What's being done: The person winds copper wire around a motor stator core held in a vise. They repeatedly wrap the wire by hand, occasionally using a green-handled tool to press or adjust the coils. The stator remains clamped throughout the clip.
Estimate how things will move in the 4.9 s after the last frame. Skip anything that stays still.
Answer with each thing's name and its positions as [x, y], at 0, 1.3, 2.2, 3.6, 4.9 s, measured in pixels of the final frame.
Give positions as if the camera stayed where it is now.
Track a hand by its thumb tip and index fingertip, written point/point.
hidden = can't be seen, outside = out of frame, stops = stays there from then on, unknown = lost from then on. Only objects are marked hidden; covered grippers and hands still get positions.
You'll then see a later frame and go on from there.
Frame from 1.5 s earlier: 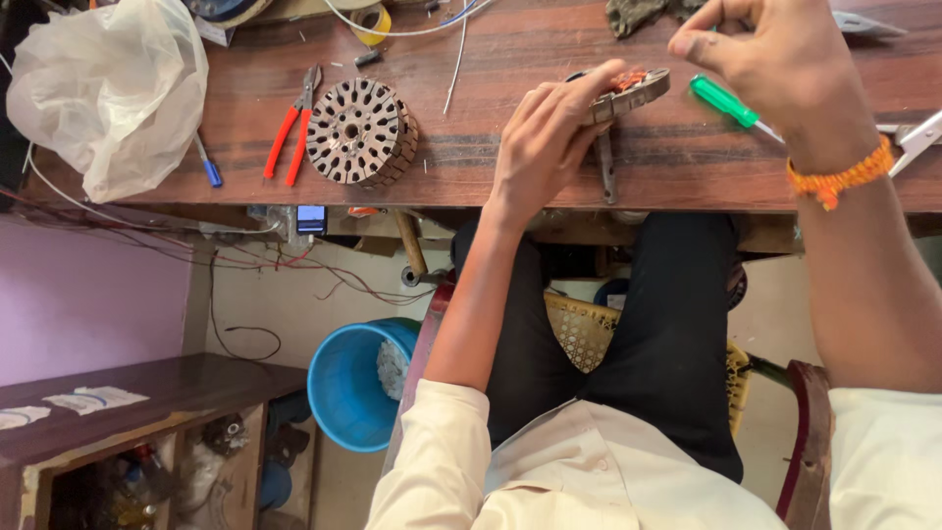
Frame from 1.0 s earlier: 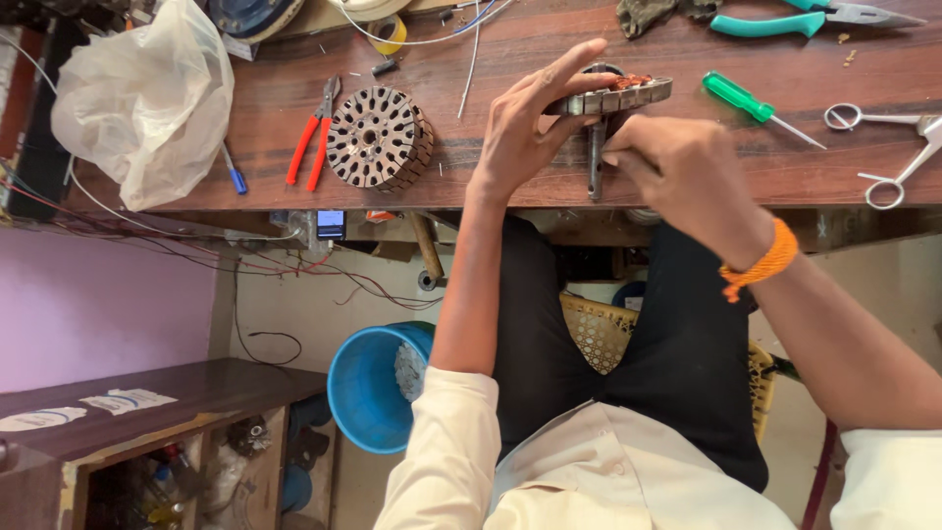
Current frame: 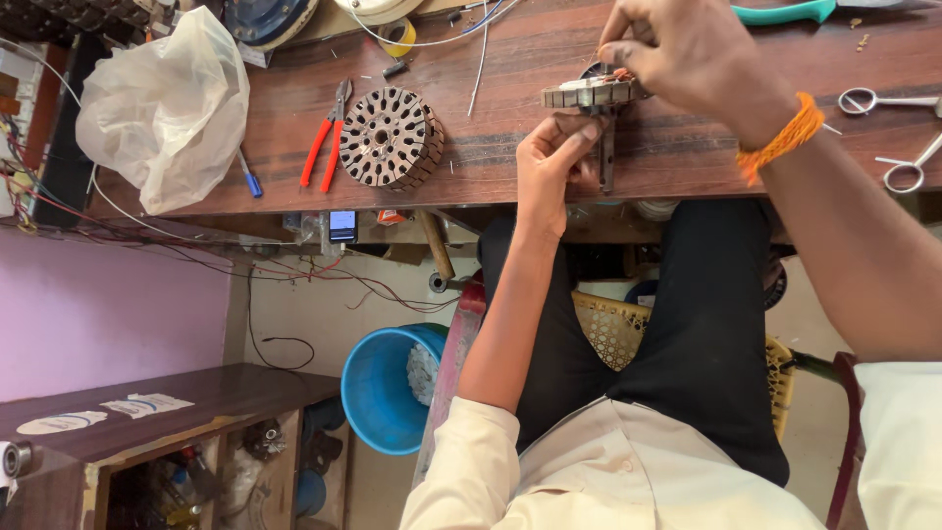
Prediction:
stator with copper coils and shaft: [592, 93] [625, 89] [625, 101] [641, 100] [637, 86]
thin copper wire: [602, 62] hidden hidden hidden [651, 60]
left hand: [596, 123]/[598, 122] [601, 115]/[618, 55] [616, 136]/[605, 42] [570, 129]/[590, 23] [630, 118]/[621, 116]
right hand: [607, 47]/[609, 42] [631, 163]/[617, 150] [653, 193]/[643, 185] [651, 197]/[627, 184] [667, 38]/[672, 32]

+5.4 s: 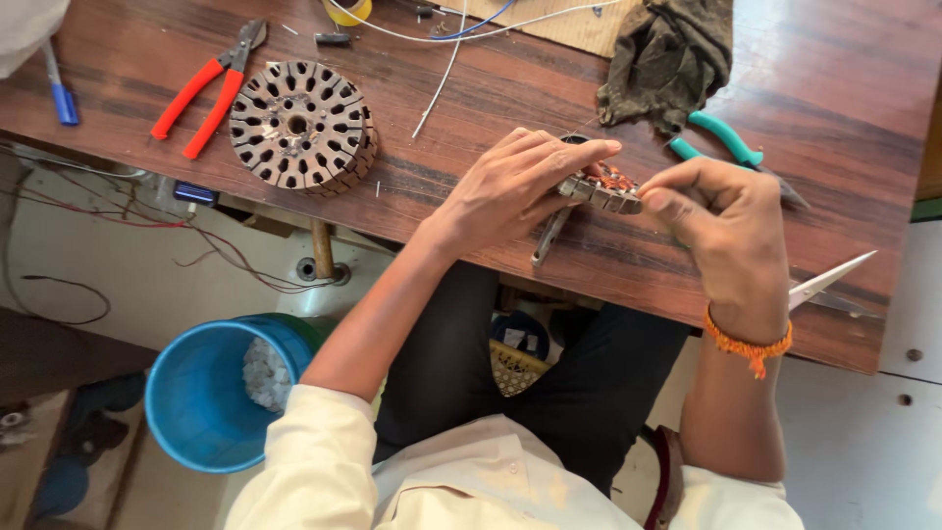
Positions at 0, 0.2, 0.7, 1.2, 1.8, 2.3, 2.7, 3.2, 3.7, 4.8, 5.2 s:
stator with copper coils and shaft: [601, 188] [601, 187] [583, 174] [577, 174] [581, 174] [583, 173] [583, 172] [600, 188] [610, 190] [585, 170] [584, 177]
thin copper wire: [633, 188] [626, 184] [609, 172] [591, 161] [582, 148] [597, 136] [616, 135] [645, 204] hidden [590, 151] [627, 128]
left hand: [580, 204]/[611, 142] [574, 206]/[607, 161] [563, 239]/[572, 226] [563, 203]/[555, 205] [564, 201]/[560, 197] [574, 220]/[570, 210] [568, 196]/[557, 189] [584, 205]/[609, 162] [573, 204]/[620, 179] [577, 194]/[573, 198] [581, 207]/[571, 186]
right hand: [648, 192]/[647, 191] [614, 224]/[616, 217] [583, 266]/[591, 262] [605, 152]/[606, 147] [587, 149]/[592, 144] [603, 130]/[609, 127] [632, 133]/[636, 134] [669, 208]/[666, 201] [590, 247]/[583, 237] [601, 144]/[602, 141] [652, 130]/[657, 131]

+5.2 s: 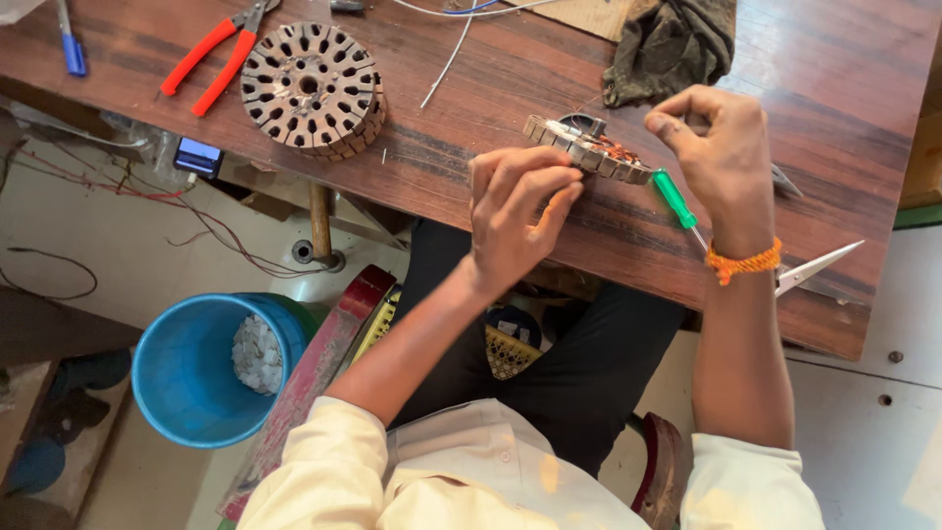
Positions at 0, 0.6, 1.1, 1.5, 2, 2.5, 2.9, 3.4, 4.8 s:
stator with copper coils and shaft: [589, 150] [610, 166] [592, 152] [573, 145] [589, 152] [612, 165] [614, 166] [613, 165] [595, 150]
thin copper wire: [630, 112] [617, 127] [604, 142] [593, 155] [592, 101] [669, 145] hidden hidden hidden
left hand: [584, 181]/[575, 158] [591, 181]/[619, 136] [559, 210]/[579, 200] [568, 198]/[564, 185] [566, 179]/[568, 180] [593, 169]/[638, 133] [592, 174]/[625, 143] [589, 174]/[625, 145] [90, 13]/[21, 3]
right hand: [654, 114]/[659, 116] [620, 207]/[626, 205] [565, 255]/[574, 252] [606, 156]/[614, 156] [620, 109]/[623, 113] [692, 145]/[696, 149] [628, 209]/[635, 211] [629, 207]/[625, 206] [590, 324]/[592, 324]

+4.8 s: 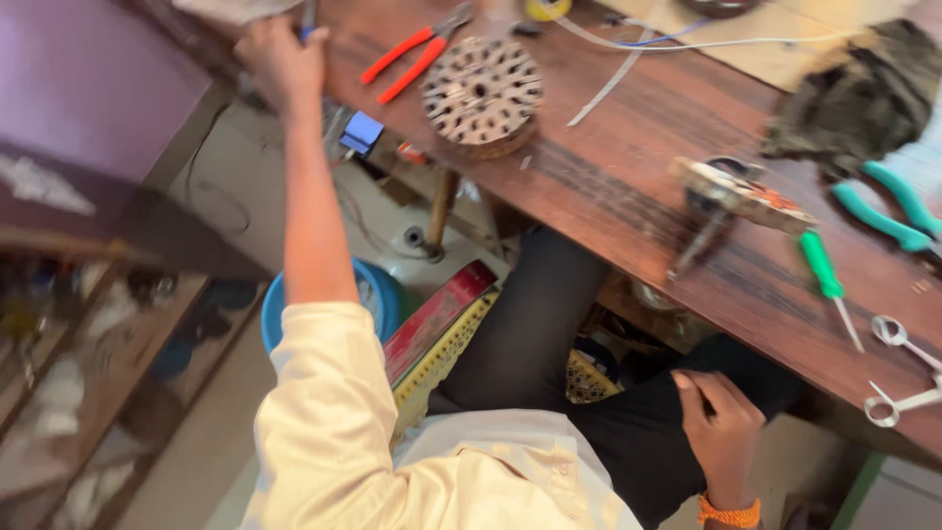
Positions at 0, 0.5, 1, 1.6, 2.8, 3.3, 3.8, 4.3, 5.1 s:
grey marker pen with blue end: [309, 13] [608, 296] [643, 468] outside [831, 302] [841, 302] [790, 299] [732, 250] [646, 103]
blue marker cap: [306, 35] [536, 285] [595, 419] [545, 151] [692, 156] [694, 154] [636, 207] hidden hidden
left hand: [327, 12]/outside [525, 300]/[541, 292] [575, 423]/[585, 413] [552, 194]/[580, 185] [729, 236]/[747, 199] [733, 237]/[747, 198] [633, 198]/[684, 136] [657, 217]/[693, 172] [605, 103]/[633, 75]
right hand: [684, 374]/[685, 375] [645, 401]/[640, 349] [602, 428]/[594, 398] outside [767, 244]/[794, 245] [770, 243]/[790, 244] [740, 274]/[738, 254] [655, 236]/[684, 234] [730, 256]/[750, 248]

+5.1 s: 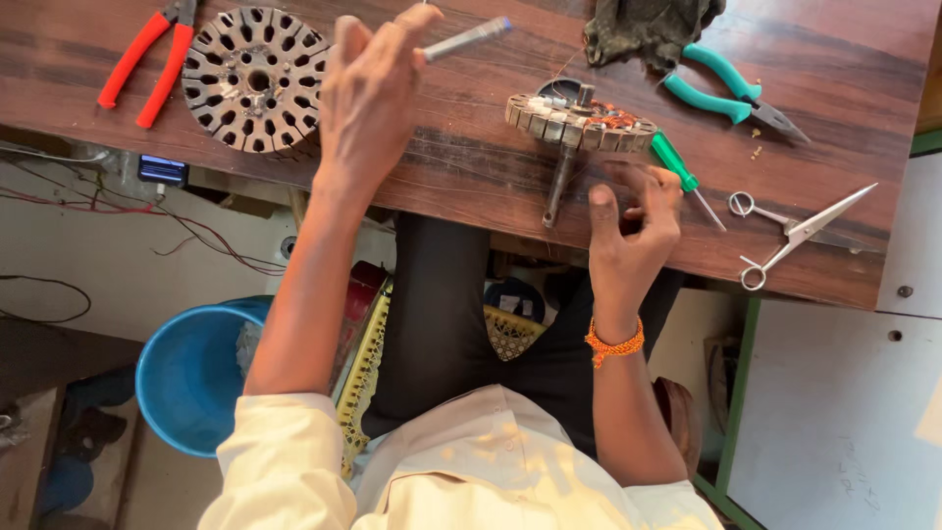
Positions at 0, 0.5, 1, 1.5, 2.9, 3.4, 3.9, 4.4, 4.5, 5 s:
stator with copper coils and shaft: [580, 124] [580, 124] [580, 122] [577, 117] [581, 120] [573, 117] [605, 136] [607, 131] [607, 133] [581, 121]
thin copper wire: hidden hidden hidden [592, 69] hidden [596, 80] [655, 82] [625, 151] [622, 145] [607, 115]
grey marker pen with blue end: [462, 40] [487, 79] stops
left hand: [420, 51]/[435, 11] [545, 204]/[590, 169] [579, 185]/[576, 172] [573, 141]/[572, 147] [558, 193]/[569, 178] [568, 154]/[566, 152] [578, 154]/[615, 109] [580, 146]/[623, 98] [580, 146]/[624, 106] [565, 190]/[572, 172]
right hand: [594, 182]/[609, 166] [596, 183]/[586, 193] [628, 182]/[638, 184] [620, 64]/[619, 63] [615, 218]/[616, 219] [620, 80]/[631, 83] [676, 65]/[678, 68] [640, 168]/[638, 157] [621, 173]/[615, 164] [622, 217]/[628, 211]

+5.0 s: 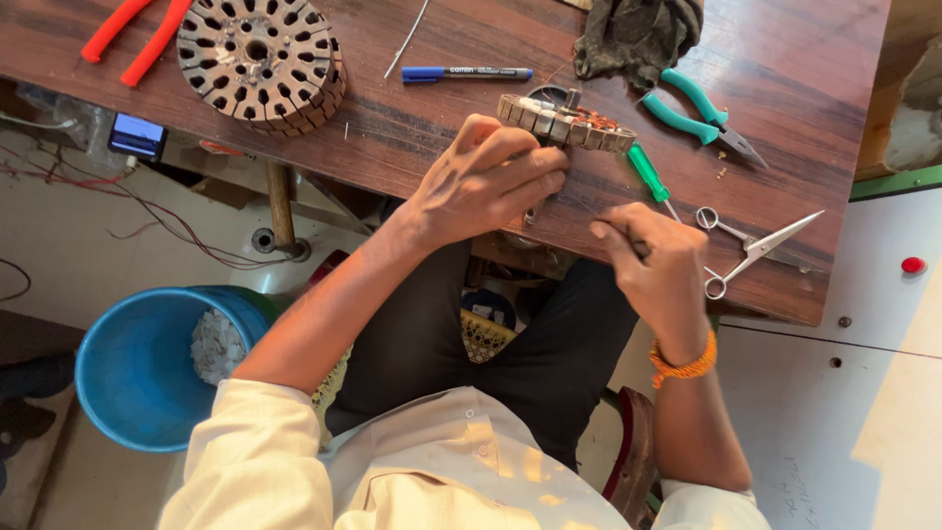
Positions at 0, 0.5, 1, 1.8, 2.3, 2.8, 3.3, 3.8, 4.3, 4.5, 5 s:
stator with copper coils and shaft: [567, 122] [561, 119] [590, 133] [578, 127] [553, 121] [565, 125] [582, 137] [569, 126] [559, 121] [568, 122] [589, 134]
thin copper wire: [590, 122] [579, 93] [632, 101] [596, 108] [570, 112] [597, 86] [612, 146] [598, 120] [585, 94] [589, 88] [651, 121]
left hand: [547, 190]/[555, 173] [553, 155]/[550, 154] [572, 146]/[618, 96] [559, 183]/[582, 172] [560, 165]/[556, 166] [565, 163]/[562, 144] [569, 154]/[594, 113] [562, 186]/[577, 177] [552, 161]/[545, 147] [557, 154]/[549, 145] [568, 146]/[613, 86]
right hand: [598, 220]/[604, 215] [596, 88]/[601, 89] [651, 92]/[646, 88] [580, 209]/[580, 203] [593, 108]/[601, 115] [614, 77]/[627, 78] [626, 150]/[626, 145] [587, 219]/[592, 213] [606, 93]/[607, 94] [612, 84]/[616, 85] [673, 124]/[673, 125]

